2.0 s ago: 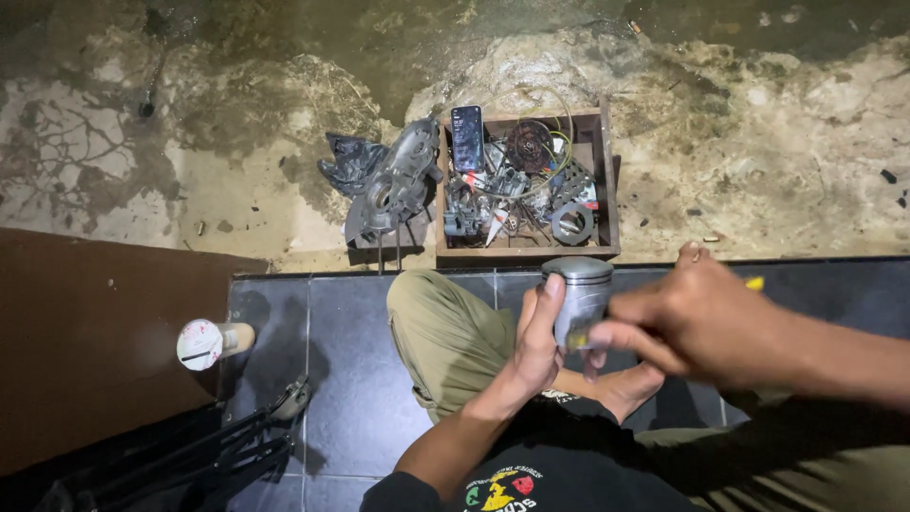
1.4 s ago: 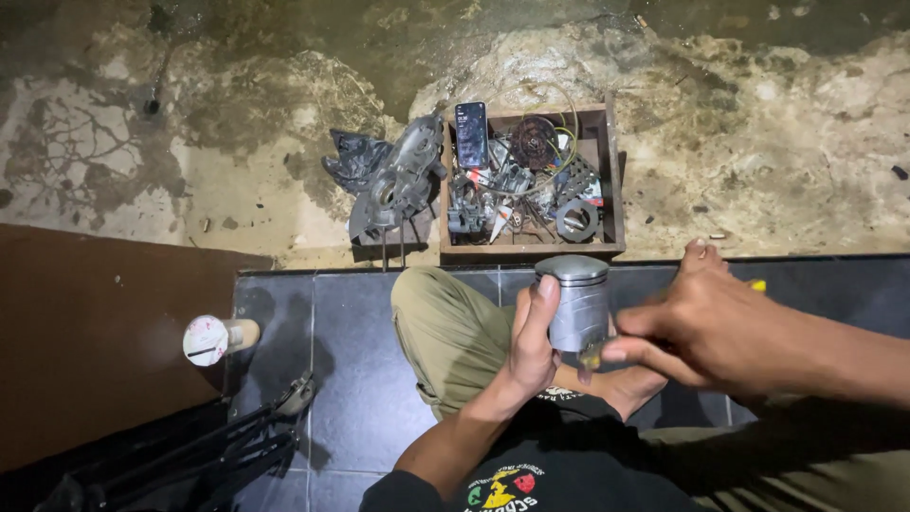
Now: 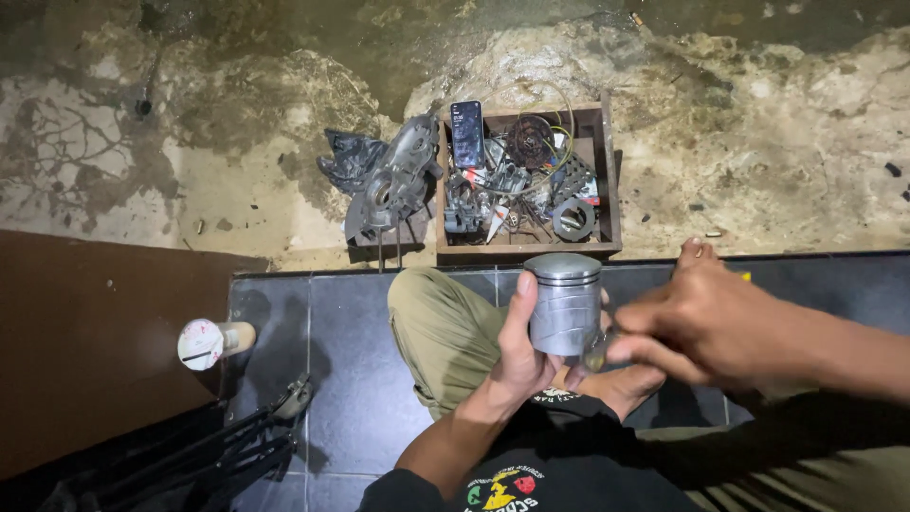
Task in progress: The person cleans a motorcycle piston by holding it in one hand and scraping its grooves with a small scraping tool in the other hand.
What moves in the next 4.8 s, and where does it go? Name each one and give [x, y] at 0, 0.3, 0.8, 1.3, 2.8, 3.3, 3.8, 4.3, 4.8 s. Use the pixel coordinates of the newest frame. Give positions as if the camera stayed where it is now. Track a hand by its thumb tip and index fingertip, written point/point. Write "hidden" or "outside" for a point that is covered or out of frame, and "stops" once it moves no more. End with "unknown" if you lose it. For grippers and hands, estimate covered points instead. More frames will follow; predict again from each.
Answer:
yellow-handled scraping knife: [607, 348] [607, 350] [621, 312] [626, 316] [621, 321] [622, 329] [602, 362] [621, 291] [619, 324]
left hand: [525, 277]/[606, 298] [527, 280]/[609, 305] [537, 280]/[615, 313] [538, 286]/[618, 311] [531, 279]/[613, 309] [535, 284]/[612, 317] [528, 276]/[611, 304] [530, 275]/[615, 305] [537, 281]/[615, 314]
right hand: [615, 360]/[659, 345] [618, 365]/[656, 348] [632, 319]/[680, 323] [638, 318]/[690, 322] [631, 327]/[672, 336] [634, 333]/[675, 334] [612, 377]/[650, 370] [630, 296]/[672, 322] [627, 330]/[666, 338]

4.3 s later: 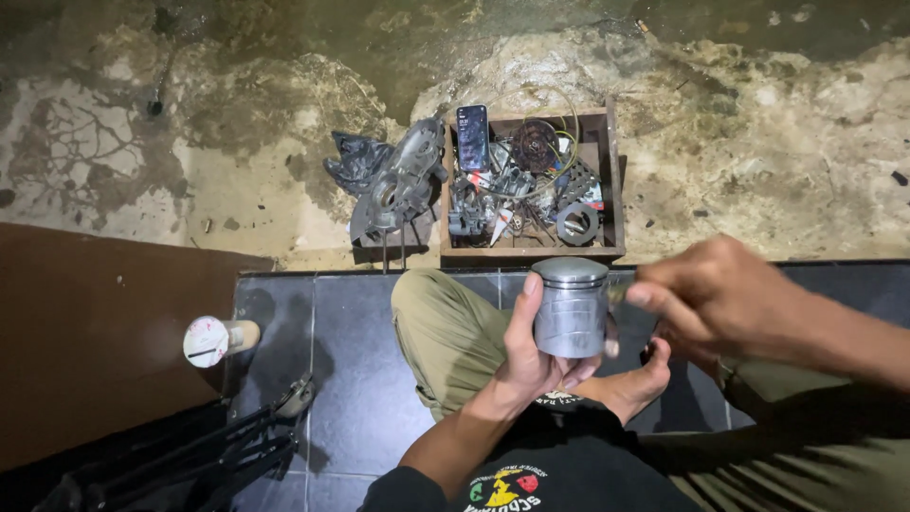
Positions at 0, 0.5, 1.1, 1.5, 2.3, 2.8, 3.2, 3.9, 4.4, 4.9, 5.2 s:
yellow-handled scraping knife: [623, 293] [620, 326] [630, 310] [626, 324] [630, 314] [621, 343] [626, 314] [613, 357] [630, 309] [618, 326] [612, 328]
left hand: [532, 277]/[616, 307] [539, 283]/[616, 316] [539, 286]/[614, 324] [546, 286]/[619, 324] [547, 287]/[619, 308] [541, 285]/[616, 316] [538, 283]/[614, 322] [535, 286]/[613, 314] [538, 289]/[601, 326] [529, 284]/[603, 310] [519, 280]/[599, 304]
right hand: [631, 298]/[673, 324] [628, 331]/[667, 340] [643, 315]/[680, 326] [636, 329]/[670, 341] [643, 317]/[684, 324] [629, 347]/[675, 351] [636, 318]/[670, 334] [619, 367]/[662, 361] [638, 309]/[681, 329] [628, 328]/[667, 344] [624, 333]/[663, 343]

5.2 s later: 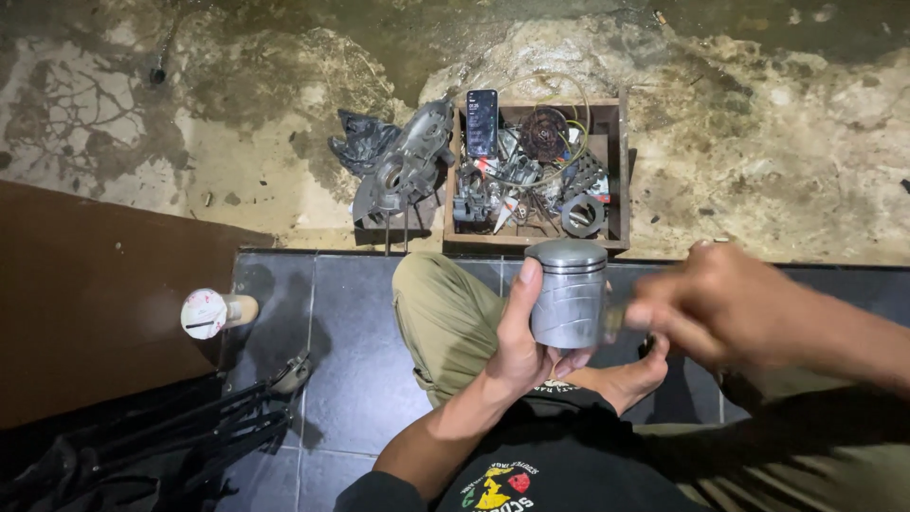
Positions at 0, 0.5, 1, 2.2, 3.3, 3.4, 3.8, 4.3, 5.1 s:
silver metal piston: [567, 293] [567, 280] [567, 273] [567, 281] [577, 285] [579, 287] [588, 294] stops
yellow-handled scraping knife: [621, 317] [612, 330] [608, 331] [598, 326] [613, 302] [605, 330] [624, 309] [608, 358] [616, 297]
left hand: [530, 264]/[609, 293] [534, 250]/[601, 290] [541, 241]/[598, 301] [537, 247]/[598, 302] [550, 250]/[598, 313] [554, 251]/[592, 318] [567, 256]/[607, 330] [571, 262]/[597, 330] [573, 260]/[603, 320]
right hand: [633, 321]/[671, 334] [622, 333]/[670, 337] [616, 337]/[657, 332] [609, 331]/[663, 335] [624, 307]/[669, 327] [614, 332]/[668, 341] [630, 311]/[684, 339] [617, 360]/[682, 360] [631, 299]/[671, 321]

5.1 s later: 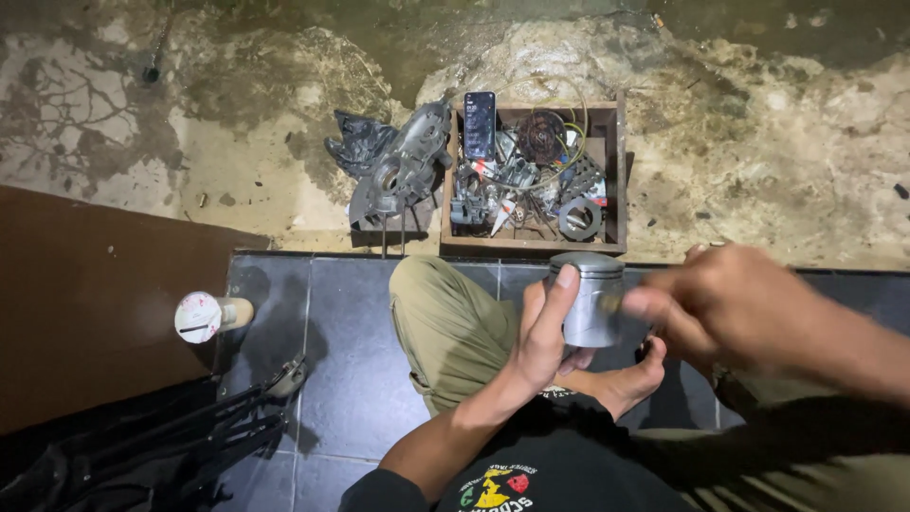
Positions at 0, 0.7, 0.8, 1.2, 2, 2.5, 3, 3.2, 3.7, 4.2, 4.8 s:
silver metal piston: [591, 300] [589, 300] [585, 298] [590, 305] [614, 324] [603, 319] [591, 306] [592, 306] [587, 301] [584, 298] [580, 297]
yellow-handled scraping knife: [616, 304] [617, 315] [616, 312] [612, 338] [635, 359] [631, 346] [642, 311] [629, 313] [626, 331] [627, 319] [619, 337]
left hand: [573, 268]/[602, 327] [581, 277]/[586, 310] [577, 275]/[579, 312] [584, 284]/[582, 317] [631, 308]/[619, 325] [613, 297]/[592, 324] [597, 286]/[583, 317] [596, 285]/[582, 313] [588, 280]/[575, 309] [581, 273]/[572, 313] [575, 276]/[594, 308]
right hand: [631, 307]/[671, 329] [633, 324]/[672, 330] [630, 318]/[675, 330] [627, 341]/[679, 342] [632, 375]/[695, 352] [625, 367]/[681, 347] [638, 326]/[697, 328] [640, 327]/[678, 320] [619, 349]/[686, 336] [625, 332]/[684, 335] [616, 348]/[674, 343]

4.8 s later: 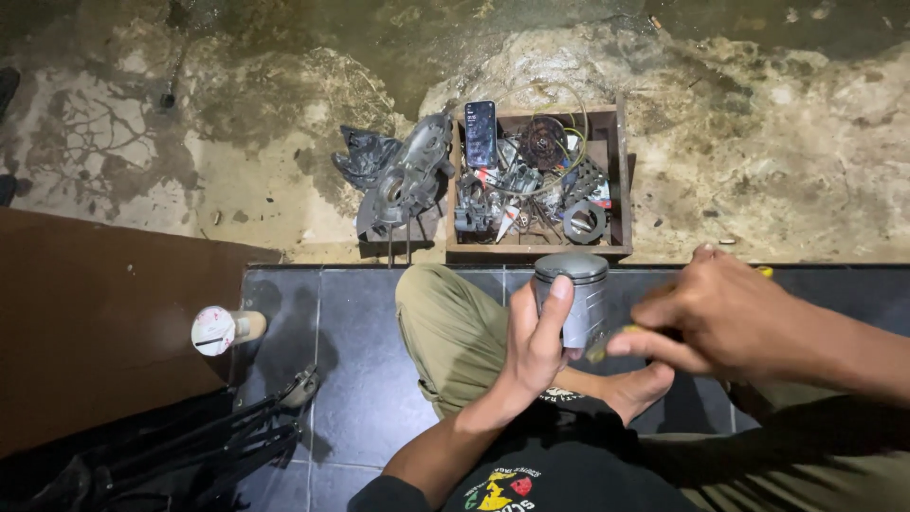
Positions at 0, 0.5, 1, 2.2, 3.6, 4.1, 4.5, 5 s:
silver metal piston: [574, 300] [563, 299] [556, 303] [556, 306] [563, 305] [575, 307] stops
yellow-handled scraping knife: [616, 338] [616, 320] [608, 328] [611, 328] [609, 343] [612, 359] [620, 340] [634, 337]
left hand: [568, 279]/[590, 311] [546, 279]/[581, 330] [528, 295]/[585, 300] [526, 293]/[589, 320] [538, 289]/[587, 319] [551, 297]/[597, 312] [540, 300]/[590, 310] [543, 291]/[597, 320]
right hand: [613, 350]/[671, 343] [620, 329]/[684, 338] [616, 333]/[688, 331] [617, 330]/[681, 336] [613, 344]/[685, 335] [613, 363]/[677, 351] [625, 341]/[687, 344] [630, 342]/[696, 331]

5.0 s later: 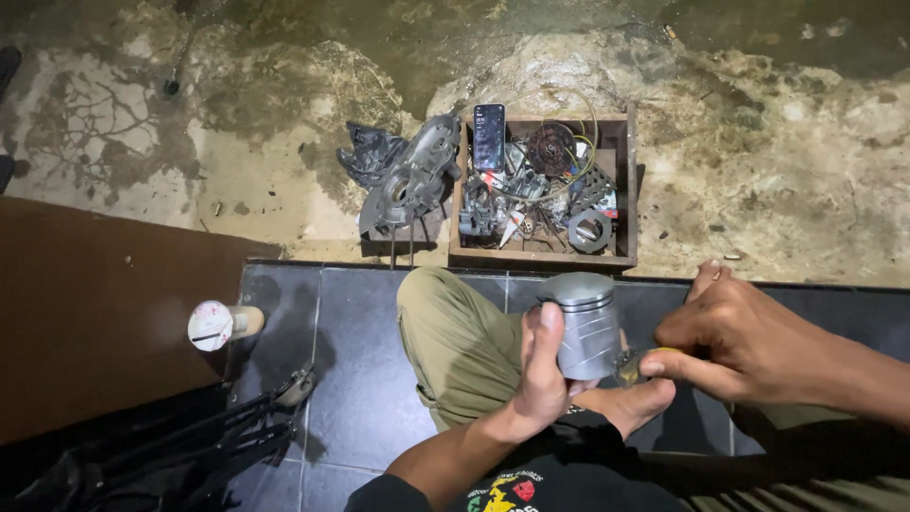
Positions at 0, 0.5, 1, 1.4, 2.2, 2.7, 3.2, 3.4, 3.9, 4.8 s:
silver metal piston: [584, 326] [599, 321] [585, 308] [564, 304] [551, 303] [556, 321] [574, 331] [575, 337] [570, 340] [589, 334]
yellow-handled scraping knife: [646, 361] [643, 363] [631, 351] [623, 337] [615, 332] [616, 352] [616, 375] [613, 382] [622, 379] [617, 385]
left hand: [555, 310]/[608, 341] [568, 302]/[620, 338] [551, 287]/[618, 338] [532, 283]/[596, 309] [516, 282]/[585, 310] [522, 303]/[590, 338] [543, 315]/[600, 339] [543, 321]/[603, 342] [530, 320]/[601, 343] [557, 311]/[612, 338]
right hand: [641, 367]/[709, 358] [645, 368]/[713, 362] [629, 359]/[702, 348] [624, 341]/[691, 341] [620, 337]/[684, 332] [620, 353]/[670, 362] [621, 377]/[683, 372] [618, 387]/[681, 379] [621, 382]/[689, 373] [620, 394]/[681, 382]

